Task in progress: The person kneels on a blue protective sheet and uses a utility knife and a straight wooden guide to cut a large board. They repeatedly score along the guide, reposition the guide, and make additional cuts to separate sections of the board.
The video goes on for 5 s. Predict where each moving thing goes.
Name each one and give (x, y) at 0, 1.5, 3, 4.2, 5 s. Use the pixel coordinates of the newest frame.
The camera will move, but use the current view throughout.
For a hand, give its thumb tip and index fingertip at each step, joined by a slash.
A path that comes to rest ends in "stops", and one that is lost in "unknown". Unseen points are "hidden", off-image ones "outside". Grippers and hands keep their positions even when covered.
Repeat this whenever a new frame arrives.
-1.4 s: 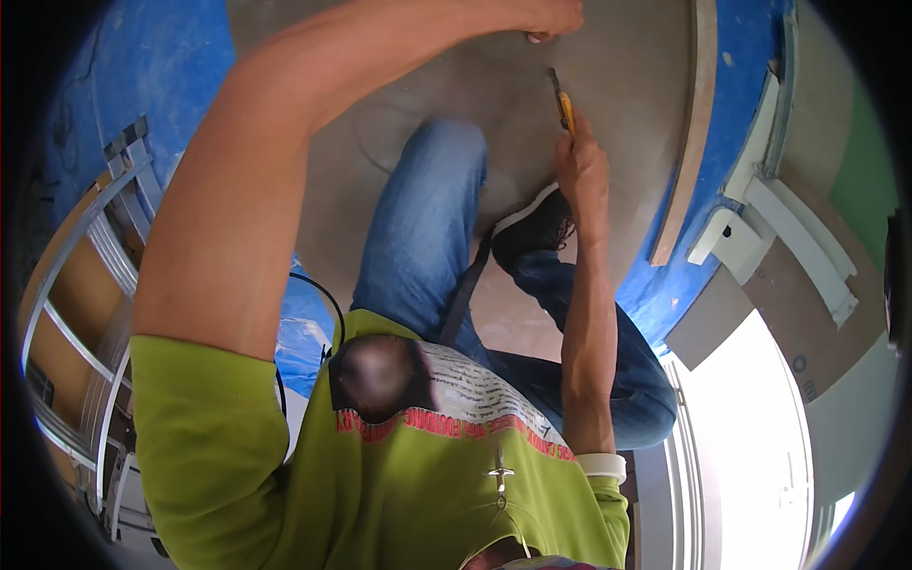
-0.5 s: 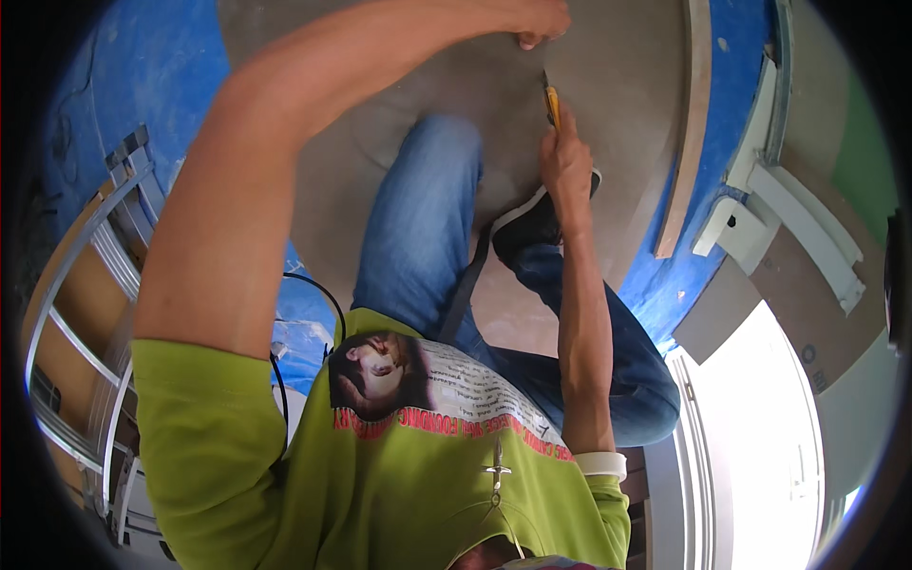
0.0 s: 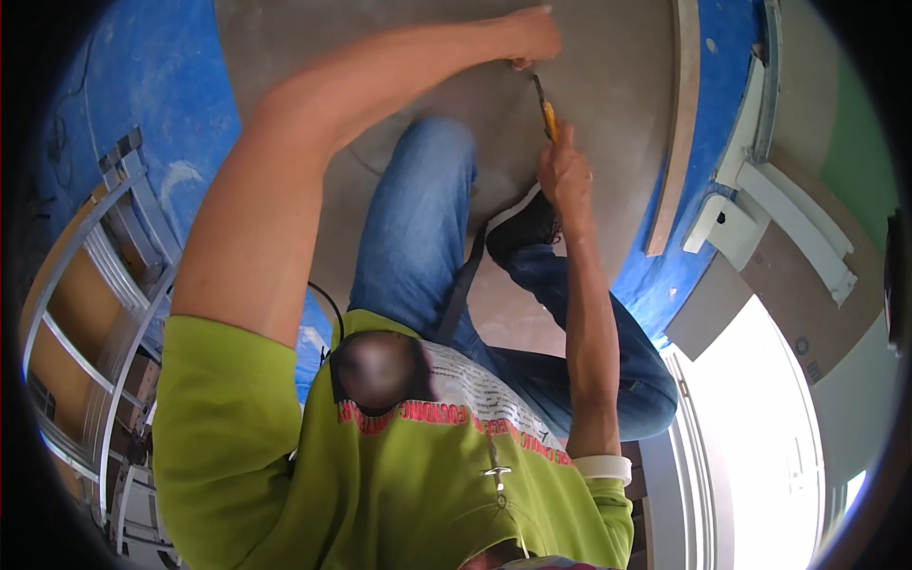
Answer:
yellow utility knife: (547, 114) (548, 132) (530, 121) (532, 145) (533, 165)
left hand: (521, 63)/(525, 58) (519, 61)/(519, 63) (499, 76)/(513, 58) (507, 78)/(523, 61) (507, 113)/(522, 100)
right hand: (551, 147)/(560, 121) (551, 163)/(559, 132) (526, 152)/(538, 126) (531, 169)/(539, 143) (530, 188)/(540, 162)

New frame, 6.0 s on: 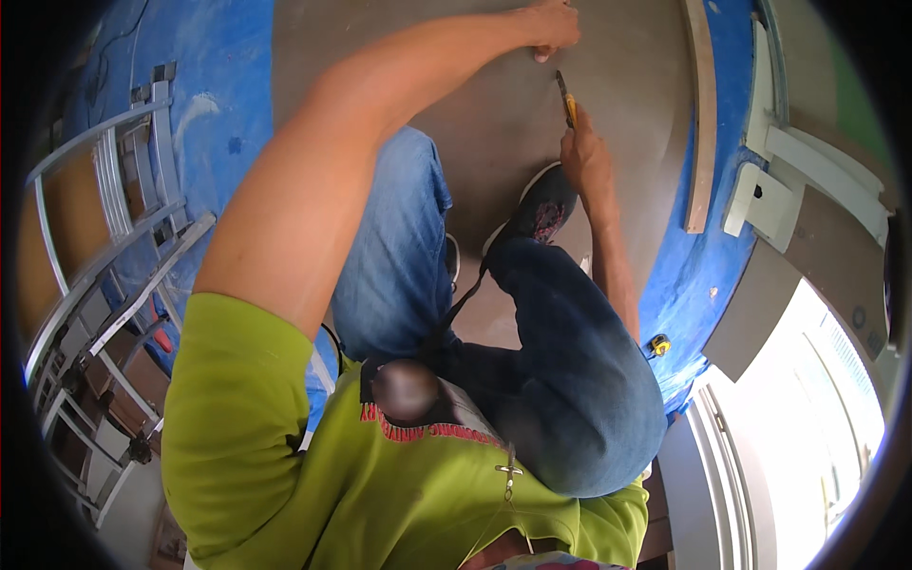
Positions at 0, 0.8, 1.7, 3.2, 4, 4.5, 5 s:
yellow utility knife: (570, 107) (567, 118) (560, 126) (555, 139) (559, 170) (555, 178) (559, 197)
left hand: (535, 52)/(550, 44) (537, 55)/(549, 46) (533, 73)/(542, 66) (532, 83)/(544, 79) (528, 111)/(530, 111) (524, 112)/(532, 108) (532, 113)/(544, 111)
right hand: (569, 133)/(576, 108) (564, 149)/(575, 120) (561, 154)/(569, 127) (556, 164)/(564, 135) (564, 197)/(571, 167) (558, 209)/(566, 177) (559, 226)/(568, 193)

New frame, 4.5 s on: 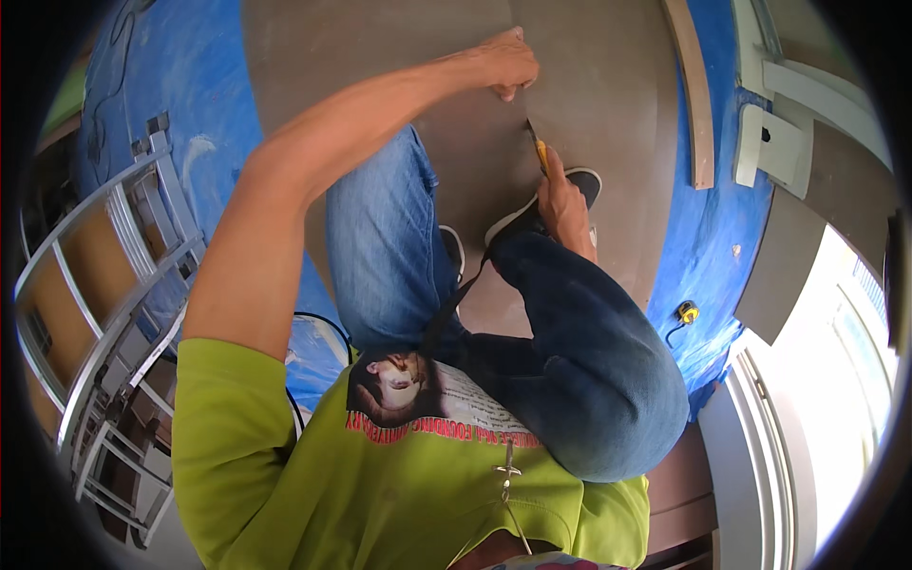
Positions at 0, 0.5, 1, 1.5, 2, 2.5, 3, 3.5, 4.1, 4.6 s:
yellow utility knife: (542, 152) (549, 171) (542, 165) (542, 185) (590, 131) outside hidden hidden hidden hidden
brown flexible laminate sheet piece: (385, 36) (385, 36) (385, 36) (385, 36) (385, 36) (257, 0) hidden hidden hidden hidden
left hand: (495, 91)/(503, 86) (503, 92)/(516, 87) (504, 99)/(522, 93) (503, 104)/(515, 95) (460, 103)/(466, 94) (442, 56)/(453, 50) unknown
right hand: (549, 184)/(553, 149) (554, 201)/(558, 166) (551, 198)/(553, 163) (551, 210)/(552, 177) (574, 143)/(578, 135) outside unknown

